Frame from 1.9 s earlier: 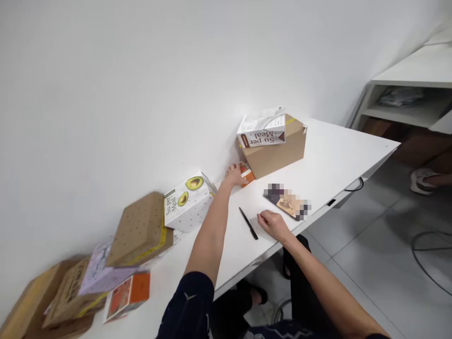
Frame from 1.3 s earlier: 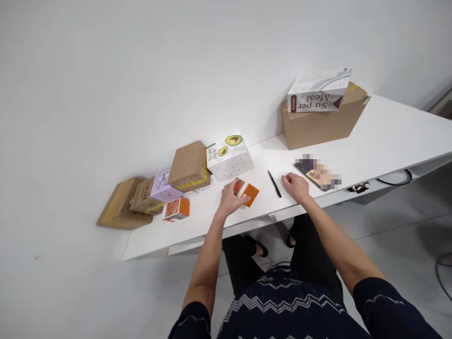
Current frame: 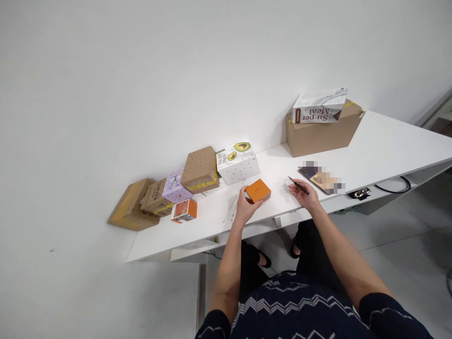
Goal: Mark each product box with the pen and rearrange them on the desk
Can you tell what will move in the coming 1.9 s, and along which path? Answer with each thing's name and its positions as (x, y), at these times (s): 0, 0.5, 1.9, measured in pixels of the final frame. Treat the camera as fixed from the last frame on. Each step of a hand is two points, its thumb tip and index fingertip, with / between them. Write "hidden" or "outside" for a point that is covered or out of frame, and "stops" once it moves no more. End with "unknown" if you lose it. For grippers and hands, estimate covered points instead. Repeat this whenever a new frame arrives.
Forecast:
small orange box: (258, 192) (266, 198) (261, 194)
black pen: (298, 186) (298, 182) (273, 182)
left hand: (262, 200)/(248, 185) (268, 207)/(255, 189) (270, 208)/(273, 202)
right hand: (297, 182)/(294, 180) (291, 177)/(285, 179) (263, 186)/(266, 193)

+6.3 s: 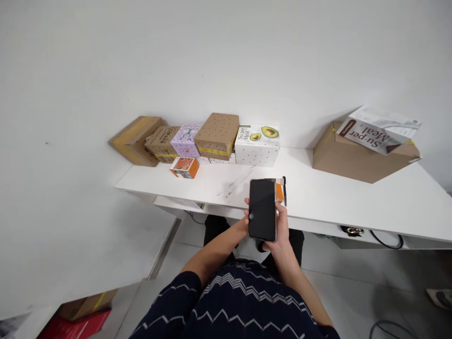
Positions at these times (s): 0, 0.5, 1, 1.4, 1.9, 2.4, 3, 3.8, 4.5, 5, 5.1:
small orange box: (279, 192) (273, 189) (267, 187) (270, 193) (239, 163) stops
smartphone with picture case: (262, 209) (276, 204) (292, 203) (313, 190) (329, 191) (334, 195) stops
white Super Meal chocolate box: (376, 131) (376, 131) (376, 131) (376, 131) (376, 131) (355, 141) (328, 155) (258, 193) (260, 189) (262, 190) (262, 186)
right hand: (273, 202)/(255, 194) (284, 198)/(263, 189) (298, 198)/(279, 193) (308, 196)/(316, 184) (318, 198)/(321, 188) unknown

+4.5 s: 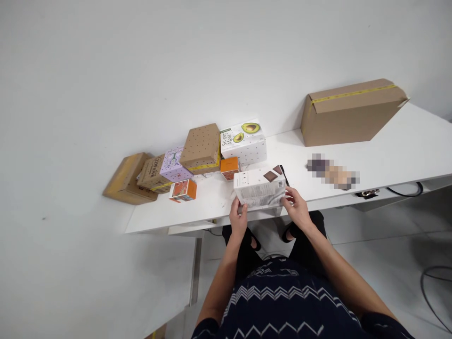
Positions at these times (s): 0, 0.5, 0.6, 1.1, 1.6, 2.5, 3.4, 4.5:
black pen: (285, 175) (285, 175) (285, 175) (285, 175) (285, 175) (285, 175) (286, 177) (285, 158)
white Super Meal chocolate box: (259, 188) (259, 189) (258, 185) (263, 192) (262, 191) (261, 191) (263, 187) (273, 182)
left hand: (245, 204)/(240, 195) (232, 192)/(237, 188) (236, 192)/(237, 186) (246, 211)/(243, 200) (247, 200)/(246, 194) (246, 203)/(242, 196) (255, 204)/(246, 191) (278, 184)/(274, 176)
right hand: (282, 196)/(281, 186) (284, 187)/(280, 182) (281, 186)/(278, 180) (289, 206)/(281, 194) (282, 197)/(279, 190) (279, 201)/(279, 188) (289, 183)/(289, 185) (271, 164)/(272, 163)

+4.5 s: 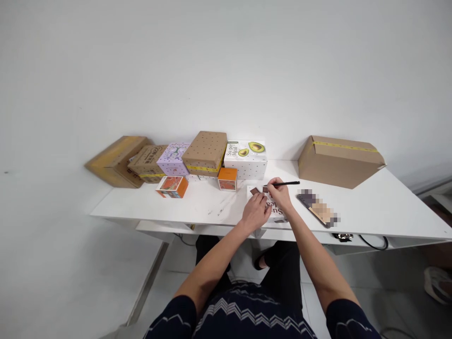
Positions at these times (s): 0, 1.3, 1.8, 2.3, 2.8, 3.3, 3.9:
black pen: (282, 184) (277, 187) (274, 187) (273, 187) (273, 186) (301, 187) hidden
right hand: (268, 186)/(270, 185) (264, 181)/(264, 189) (265, 181)/(264, 190) (264, 181)/(264, 190) (264, 181)/(264, 190) (297, 175)/(289, 180) (301, 200)/(304, 190)

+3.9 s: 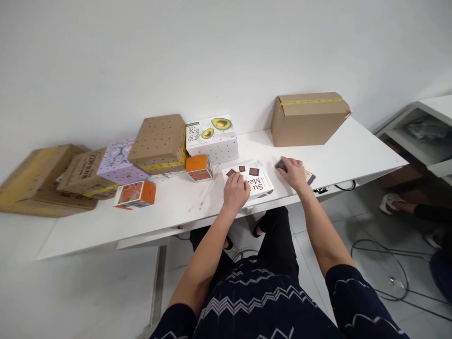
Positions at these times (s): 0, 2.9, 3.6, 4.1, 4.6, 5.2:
black pen: hidden hidden (266, 178) (265, 176) (260, 168) (249, 130)
smartphone with picture case: (295, 171) (254, 182) (288, 170) (292, 174) stops
white Super Meal chocolate box: (249, 181) hidden (241, 178) (233, 168) (233, 169) (218, 130)
right hand: (279, 170)/(280, 159) (265, 174)/(246, 173) (283, 176)/(288, 167) (266, 182)/(266, 177) (260, 173)/(256, 176) (248, 134)/(243, 139)

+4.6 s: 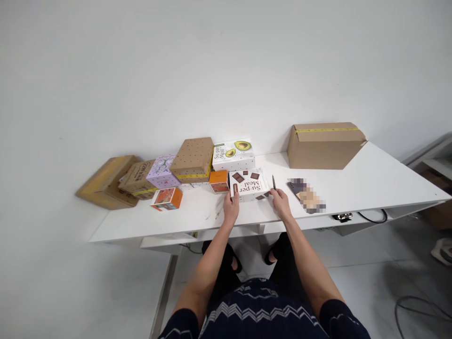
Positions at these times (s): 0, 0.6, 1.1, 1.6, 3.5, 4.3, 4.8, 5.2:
black pen: (274, 186) (266, 151) (320, 190) hidden (303, 207) (300, 202) (298, 198) hidden
white Super Meal chocolate box: (249, 185) (239, 151) (236, 145) stops
large plain cardboard box with yellow tape: (325, 145) (325, 145) (325, 145) (324, 143) (257, 185) (256, 186) (257, 186) (264, 189)
left hand: (237, 193)/(235, 192) (224, 158)/(220, 155) (265, 171)/(265, 169) (299, 136)/(299, 143) (219, 197)/(225, 194) unknown
right hand: (273, 190)/(271, 193) (264, 155)/(260, 159) (313, 191)/(313, 191) unknown

